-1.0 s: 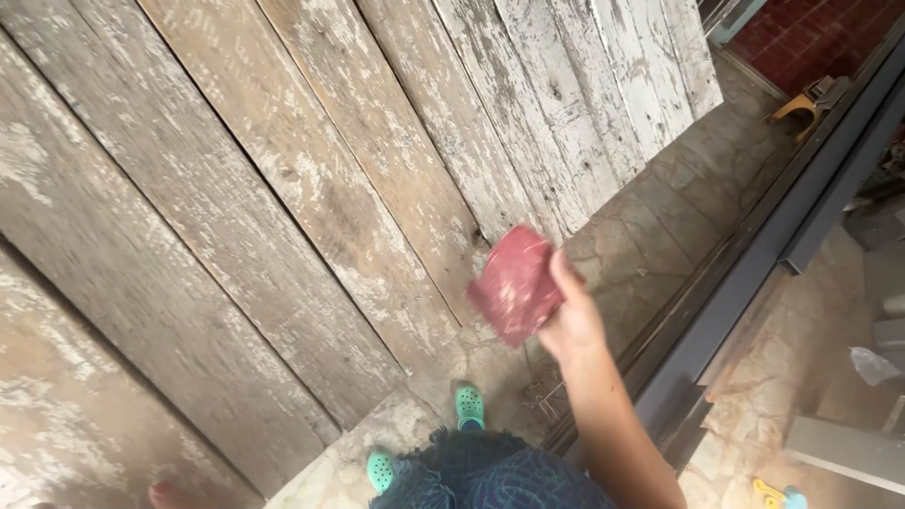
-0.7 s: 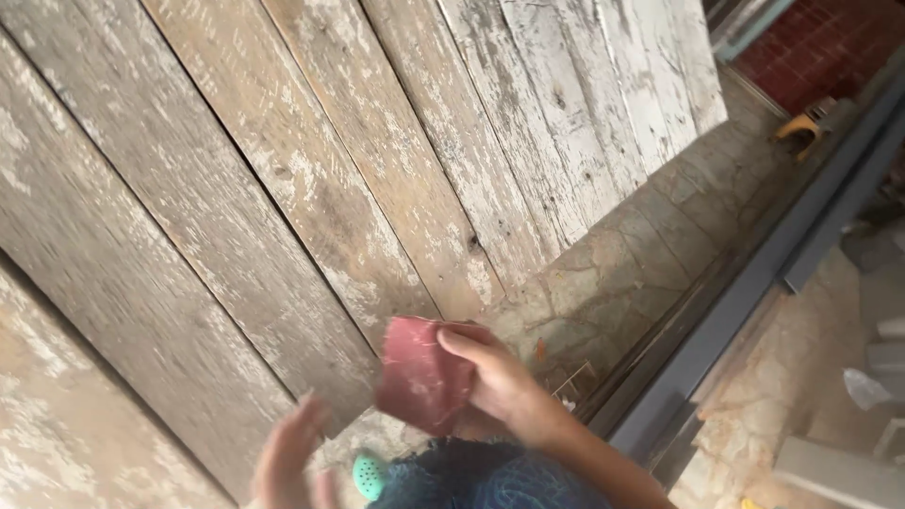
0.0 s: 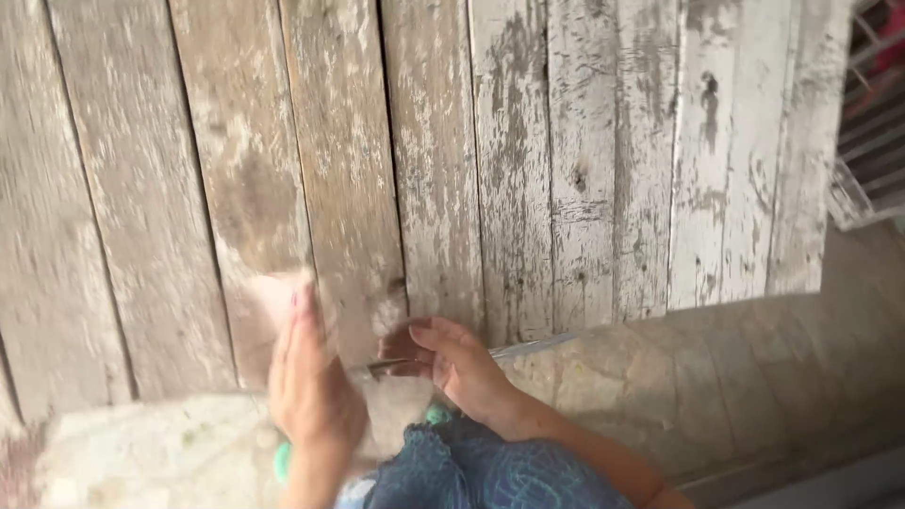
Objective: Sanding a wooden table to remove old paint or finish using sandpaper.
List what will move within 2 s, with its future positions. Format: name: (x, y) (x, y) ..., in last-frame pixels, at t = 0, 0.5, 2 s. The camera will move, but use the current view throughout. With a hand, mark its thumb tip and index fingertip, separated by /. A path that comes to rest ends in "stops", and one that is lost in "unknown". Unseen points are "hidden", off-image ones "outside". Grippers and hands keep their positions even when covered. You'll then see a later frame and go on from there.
folded red sandpaper: (271, 314) (356, 266) (362, 209)
left hand: (318, 347)/(323, 311) (414, 285)/(419, 225) (390, 245)/(421, 176)
right hand: (414, 335)/(396, 328) (518, 360)/(500, 369) (659, 194)/(682, 169)

